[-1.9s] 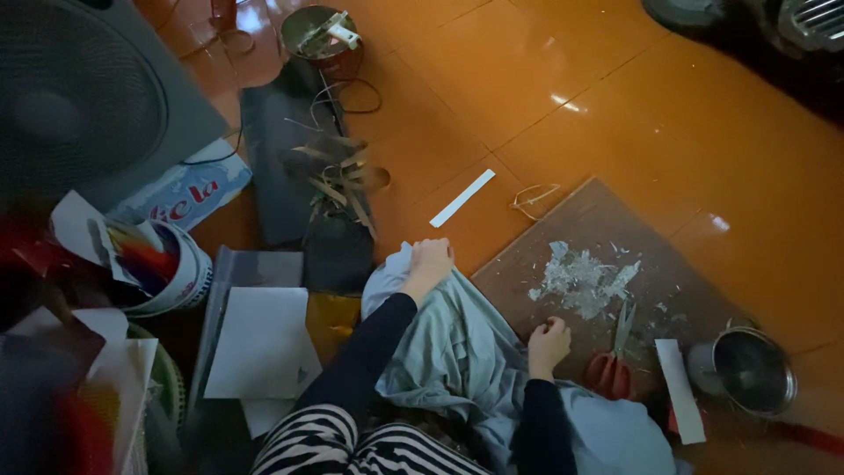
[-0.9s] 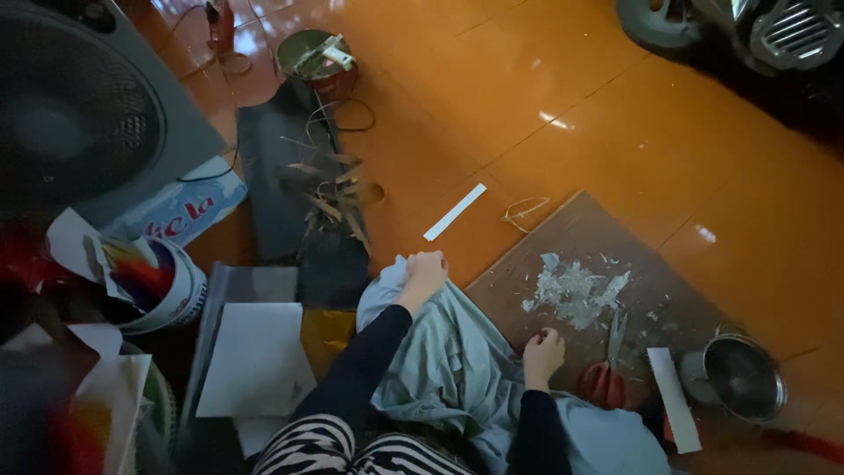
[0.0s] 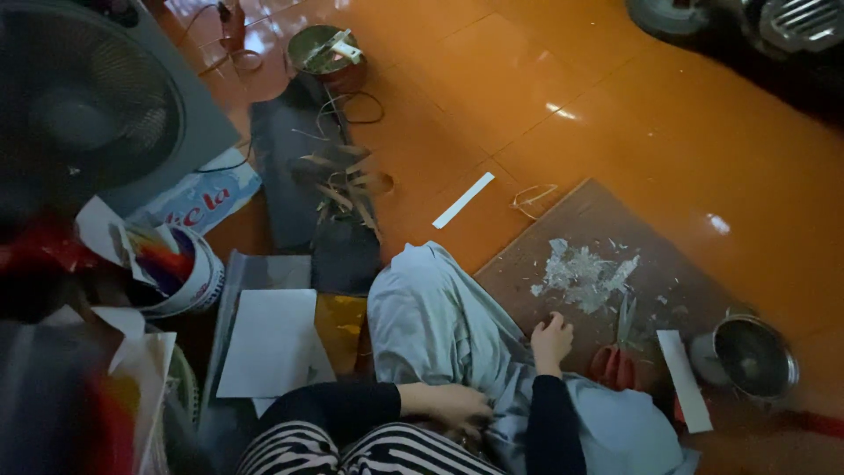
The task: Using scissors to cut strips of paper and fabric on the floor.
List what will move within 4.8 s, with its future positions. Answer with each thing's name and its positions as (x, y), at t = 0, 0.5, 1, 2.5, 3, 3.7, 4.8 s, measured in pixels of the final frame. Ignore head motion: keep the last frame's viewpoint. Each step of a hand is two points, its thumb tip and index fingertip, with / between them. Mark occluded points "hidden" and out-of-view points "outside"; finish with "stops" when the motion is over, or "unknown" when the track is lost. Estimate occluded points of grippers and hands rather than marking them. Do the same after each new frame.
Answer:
left hand: (473, 439)/(489, 424) (478, 437)/(483, 428) (453, 429)/(464, 418) (524, 337)/(532, 332) (466, 310)/(465, 300) outside (520, 416)/(529, 414)
right hand: (541, 321)/(555, 312) (538, 324)/(554, 315) (494, 465)/(490, 447) (465, 450)/(465, 427) outside outside (513, 445)/(526, 432)

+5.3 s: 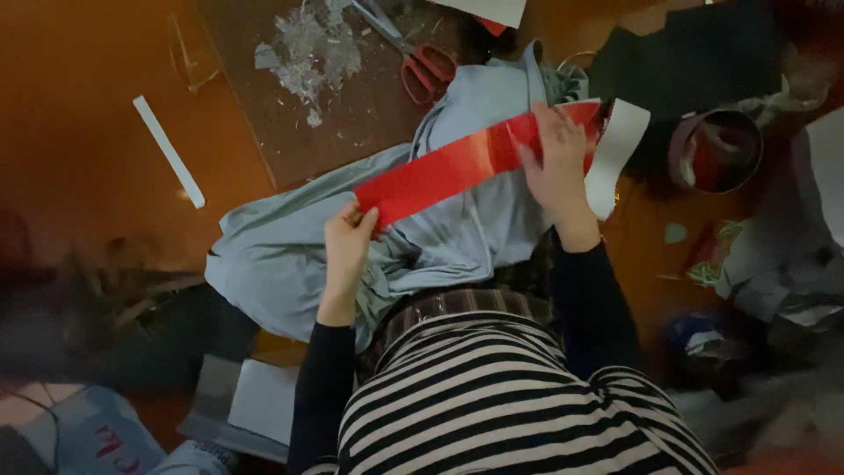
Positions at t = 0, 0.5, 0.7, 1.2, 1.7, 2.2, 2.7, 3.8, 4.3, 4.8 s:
red-handled scissors: (409, 51) (409, 51) (413, 42) (447, 25) (562, 269) (546, 233) (526, 247) (505, 241) (536, 163) (735, 135)
long red ribbon with white backing: (521, 142) (502, 155) (524, 139) (508, 127) (542, 148) (539, 140) (528, 139) (534, 147) (574, 126) (660, 166)
left hand: (375, 210)/(379, 205) (380, 212)/(377, 202) (376, 213)/(359, 191) (443, 169)/(442, 148) (499, 152)/(490, 135) (455, 145)/(461, 134) (402, 173)/(413, 156) (411, 197)/(421, 180) (382, 156)/(376, 133) (371, 160)/(363, 141)
right hand: (522, 148)/(537, 104) (441, 84)/(440, 74) (426, 78)/(419, 27) (475, 58)/outside (557, 292)/(550, 286) (542, 251)/(532, 243) (534, 260)/(515, 257) (497, 254)/(492, 252) (519, 193)/(540, 161) (718, 178)/(740, 164)

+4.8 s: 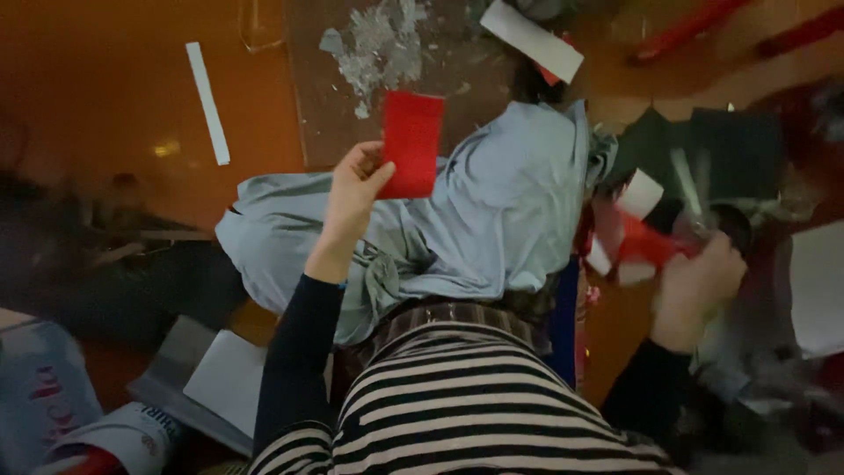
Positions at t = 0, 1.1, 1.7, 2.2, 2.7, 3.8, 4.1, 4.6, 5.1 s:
red-handled scissors: (699, 224) (438, 85) stops
long red ribbon with white backing: (633, 237) (637, 219) stops
short red-and-white strip with serrated edge: (410, 145) (409, 176) (389, 194) (366, 208) (377, 205) (380, 212) (385, 219) (388, 226) (389, 208)
left hand: (390, 166)/(387, 146) (363, 230)/(366, 212) (316, 269)/(328, 250) (383, 213)/(390, 201) (391, 199)/(391, 193) (368, 194)/(389, 202) (376, 201)/(396, 213) (383, 205)/(405, 219) (385, 190)/(404, 206)
right hand: (679, 257)/(698, 250) (466, 120)/(463, 114) (450, 116)/(445, 129) (390, 102)/(372, 87) (364, 179)/(367, 178) (367, 181)/(369, 185) (368, 174)/(371, 176) (377, 155)/(379, 160) (387, 144)/(369, 158)

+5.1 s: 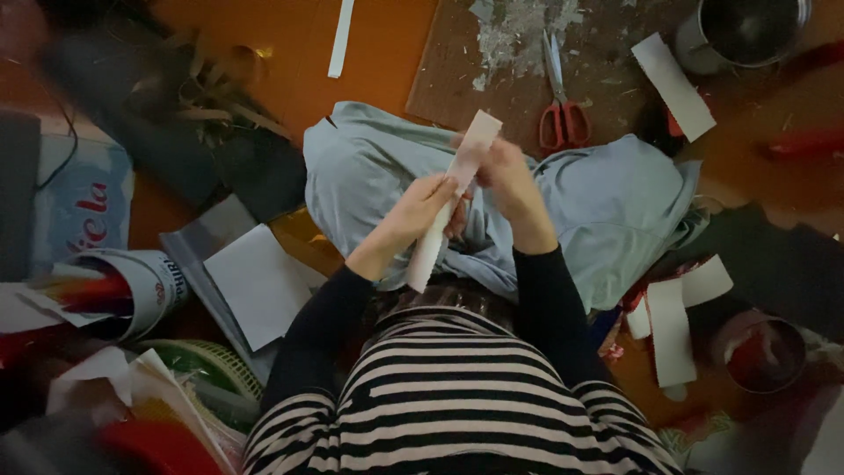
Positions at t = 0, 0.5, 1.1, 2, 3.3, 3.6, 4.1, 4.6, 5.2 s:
red-handled scissors: (561, 102) (561, 102) (561, 102) (561, 102) (462, 184) (449, 153) (436, 150) (439, 151) (434, 136)
short red-and-white strip with serrated edge: (454, 198) (498, 146) (517, 114) (556, 67) (390, 50) (392, 42) (405, 46) (410, 49) (422, 56)
left hand: (457, 179)/(466, 201) (464, 176)/(472, 195) (459, 178)/(471, 194) (470, 166)/(461, 148) (369, 31)/(379, 28) (371, 30)/(388, 23) (387, 28)/(407, 41) (394, 28)/(410, 43) (404, 32)/(420, 48)
right hand: (482, 138)/(458, 144) (477, 147)/(477, 151) (465, 156)/(466, 158) (504, 114)/(511, 114) (462, 174)/(446, 189) (471, 150)/(430, 172) (441, 148)/(420, 157) (442, 146)/(425, 162) (442, 129)/(417, 143)

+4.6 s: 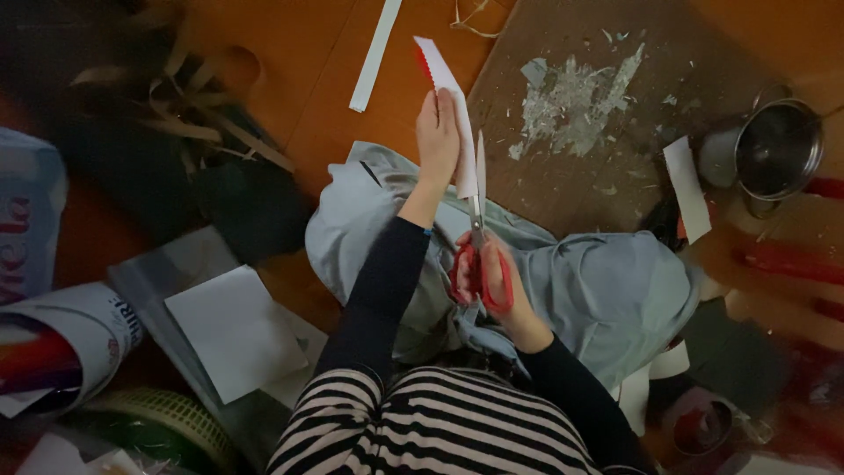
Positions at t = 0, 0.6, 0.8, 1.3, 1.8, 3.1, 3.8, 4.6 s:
red-handled scissors: (477, 236) (476, 220) (476, 216) (504, 214) (520, 211) (559, 164) (519, 228) (497, 219)
short red-and-white strip with serrated edge: (455, 113) (467, 124) (467, 125) (479, 135) (490, 164) (505, 184) (446, 85) (459, 113)
left hand: (445, 90)/(453, 104) (455, 97)/(464, 114) (458, 102)/(468, 116) (479, 111)/(483, 106) (498, 142)/(504, 142) (511, 161)/(514, 165) (442, 87)/(458, 70) (453, 97)/(470, 81)
right hand: (490, 239)/(459, 243) (491, 221)/(455, 223) (486, 218)/(455, 224) (503, 227)/(476, 239) (516, 213)/(481, 212) (530, 154)/(553, 131) (502, 230)/(501, 216) (477, 236)/(485, 218)

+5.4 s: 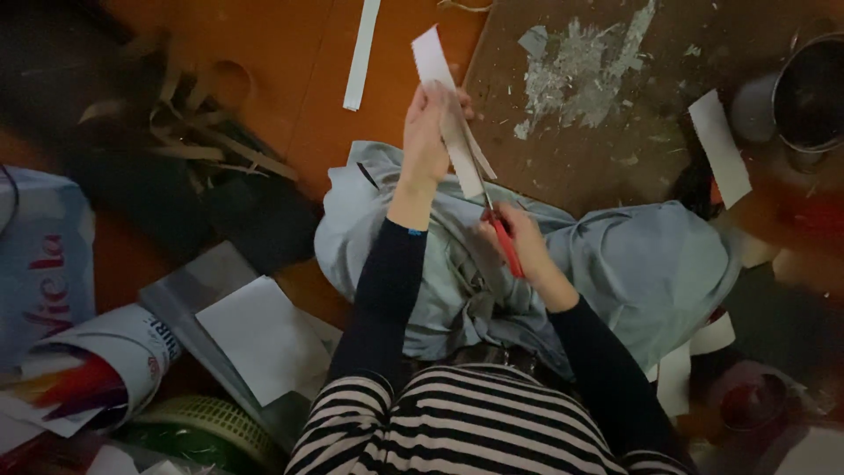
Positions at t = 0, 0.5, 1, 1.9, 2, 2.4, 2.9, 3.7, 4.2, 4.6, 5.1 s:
red-handled scissors: (491, 211) (485, 217) (485, 212) (480, 195) (478, 193) (478, 193) (485, 166) (497, 194) (490, 206) (484, 200) (480, 203)
short red-and-white strip with serrated edge: (448, 115) (444, 108) (451, 127) (462, 147) (462, 145) (462, 145) (473, 109) (434, 97) (427, 74) (440, 93) (446, 98)
left hand: (433, 85)/(452, 71) (423, 72)/(445, 65) (430, 81)/(453, 77) (438, 86)/(472, 79) (437, 85)/(471, 78) (438, 83)/(474, 77) (480, 139)/(482, 116) (414, 75)/(421, 61) (420, 79)/(436, 68) (426, 81)/(443, 71) (423, 84)/(447, 79)
right hand: (482, 225)/(483, 220) (475, 232)/(481, 226) (472, 226)/(468, 200) (465, 209)/(467, 187) (462, 207)/(465, 194) (462, 199)/(461, 193) (477, 172)/(477, 168) (489, 210)/(484, 202) (478, 221)/(483, 205) (471, 211)/(478, 206) (464, 213)/(475, 202)

